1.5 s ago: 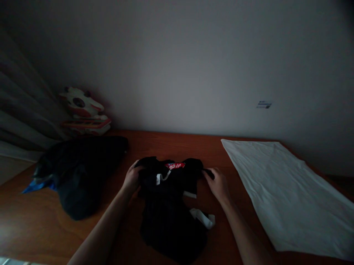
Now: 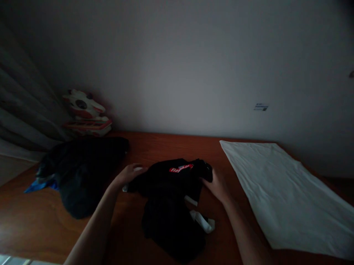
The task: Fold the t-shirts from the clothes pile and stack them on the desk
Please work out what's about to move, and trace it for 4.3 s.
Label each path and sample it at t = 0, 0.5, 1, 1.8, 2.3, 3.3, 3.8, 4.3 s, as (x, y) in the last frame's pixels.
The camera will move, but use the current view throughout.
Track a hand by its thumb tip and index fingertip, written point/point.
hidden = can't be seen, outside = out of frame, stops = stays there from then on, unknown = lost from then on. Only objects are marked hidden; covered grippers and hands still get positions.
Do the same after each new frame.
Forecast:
black t-shirt with white trim and red logo: (173, 200) (175, 187) (174, 200) (187, 205) (180, 179) (178, 182) (182, 177) (183, 198)
left hand: (147, 173)/(144, 168) (131, 160)/(133, 157) (156, 187)/(156, 168) (161, 177)/(164, 172) (149, 147)/(148, 143) (151, 189)/(150, 180) (150, 185)/(153, 180) (127, 194)/(119, 200)
right hand: (202, 176)/(206, 169) (223, 167)/(220, 163) (209, 196)/(208, 180) (208, 186)/(209, 185) (219, 158)/(224, 148) (209, 195)/(210, 204) (222, 185)/(217, 182) (243, 205)/(240, 201)

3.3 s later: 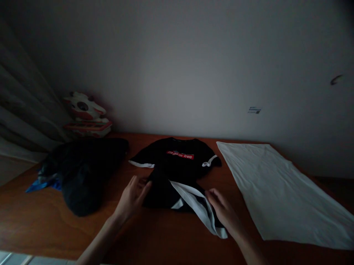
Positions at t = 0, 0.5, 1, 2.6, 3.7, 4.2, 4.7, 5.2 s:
black t-shirt with white trim and red logo: (177, 180) (180, 175) (181, 194) (181, 195) (178, 208) (177, 185) (179, 187) (178, 188)
left hand: (151, 186)/(150, 178) (151, 182)/(153, 178) (128, 191)/(121, 197) (121, 223)/(130, 199) (101, 224)/(103, 220) (139, 198)/(140, 186) (133, 207)/(138, 211) (158, 207)/(159, 190)
right hand: (206, 191)/(207, 200) (218, 181)/(213, 180) (237, 199)/(235, 196) (229, 177)/(230, 175) (285, 235)/(281, 239) (226, 211)/(226, 195) (241, 203)/(241, 209) (216, 207)/(214, 202)

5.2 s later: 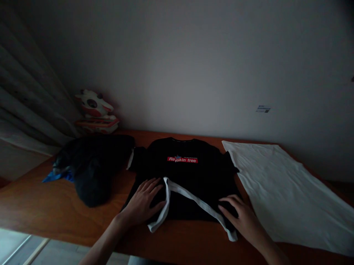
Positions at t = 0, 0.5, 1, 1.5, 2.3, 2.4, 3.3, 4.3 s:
left hand: (163, 203)/(164, 186) (139, 155)/(134, 152) (131, 151)/(128, 148) (160, 171)/(162, 160) (145, 171)/(150, 165) (146, 170)/(150, 165) (160, 145)/(167, 143) (161, 154)/(163, 151)
right hand: (220, 205)/(218, 200) (211, 184)/(211, 184) (199, 172)/(197, 175) (200, 174)/(198, 176) (174, 158)/(176, 159) (170, 158)/(173, 159) (176, 162)/(173, 160) (173, 164)/(171, 160)

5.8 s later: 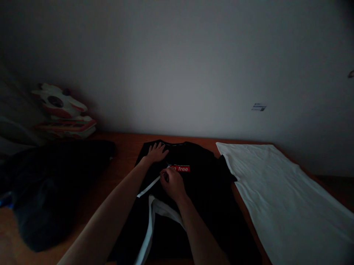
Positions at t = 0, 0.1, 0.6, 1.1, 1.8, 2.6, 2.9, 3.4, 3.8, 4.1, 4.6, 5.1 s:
left hand: (168, 151)/(166, 146) (168, 151)/(166, 145) (155, 172)/(154, 163) (154, 176)/(158, 171) (156, 173)/(156, 163) (157, 169)/(154, 161) (183, 164)/(181, 165) (182, 161)/(181, 158) (194, 156)/(190, 154) (198, 150)/(195, 151) (202, 153)/(195, 149) (188, 161)/(187, 156)
right hand: (162, 175)/(160, 174) (163, 175)/(160, 174) (165, 172)/(163, 170) (194, 168)/(193, 169) (229, 173)/(229, 175) (216, 196)/(207, 179) (218, 194)/(209, 181) (222, 193)/(211, 181) (220, 192)/(214, 186) (223, 192)/(218, 186) (221, 191)/(213, 181) (219, 192)/(211, 186)

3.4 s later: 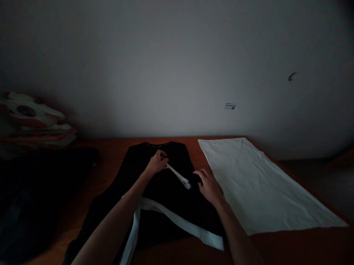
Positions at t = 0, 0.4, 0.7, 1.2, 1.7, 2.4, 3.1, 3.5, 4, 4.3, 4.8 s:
left hand: (166, 159)/(166, 157) (177, 154)/(175, 153) (182, 149)/(179, 150) (184, 150)/(179, 148) (172, 159)/(171, 155) (165, 178)/(170, 174) (189, 167)/(189, 158) (188, 158)/(182, 149) (149, 163)/(151, 154) (146, 182)/(146, 169) (146, 182)/(148, 169)
right hand: (202, 183)/(192, 174) (200, 183)/(194, 178) (203, 182)/(198, 177) (201, 182)/(193, 174) (199, 183)/(192, 178) (189, 185)/(189, 182) (189, 182)/(187, 185) (188, 185)/(190, 187) (190, 178)/(189, 183) (171, 172)/(166, 172) (163, 168)/(160, 168)

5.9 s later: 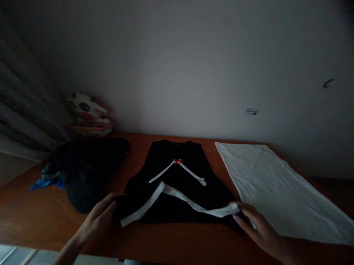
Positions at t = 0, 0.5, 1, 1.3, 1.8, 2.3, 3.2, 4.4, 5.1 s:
black t-shirt with white trim and red logo: (178, 187) (174, 203) (173, 187) (172, 176) (174, 177) (174, 204) (174, 200) (177, 196) (175, 204)
right hand: (235, 217)/(230, 209) (273, 226)/(266, 221) (236, 167)/(232, 166) (223, 184)/(223, 191) (228, 189)/(229, 192) (243, 215)/(245, 218) (227, 171)/(227, 165) (237, 216)/(243, 224) unknown

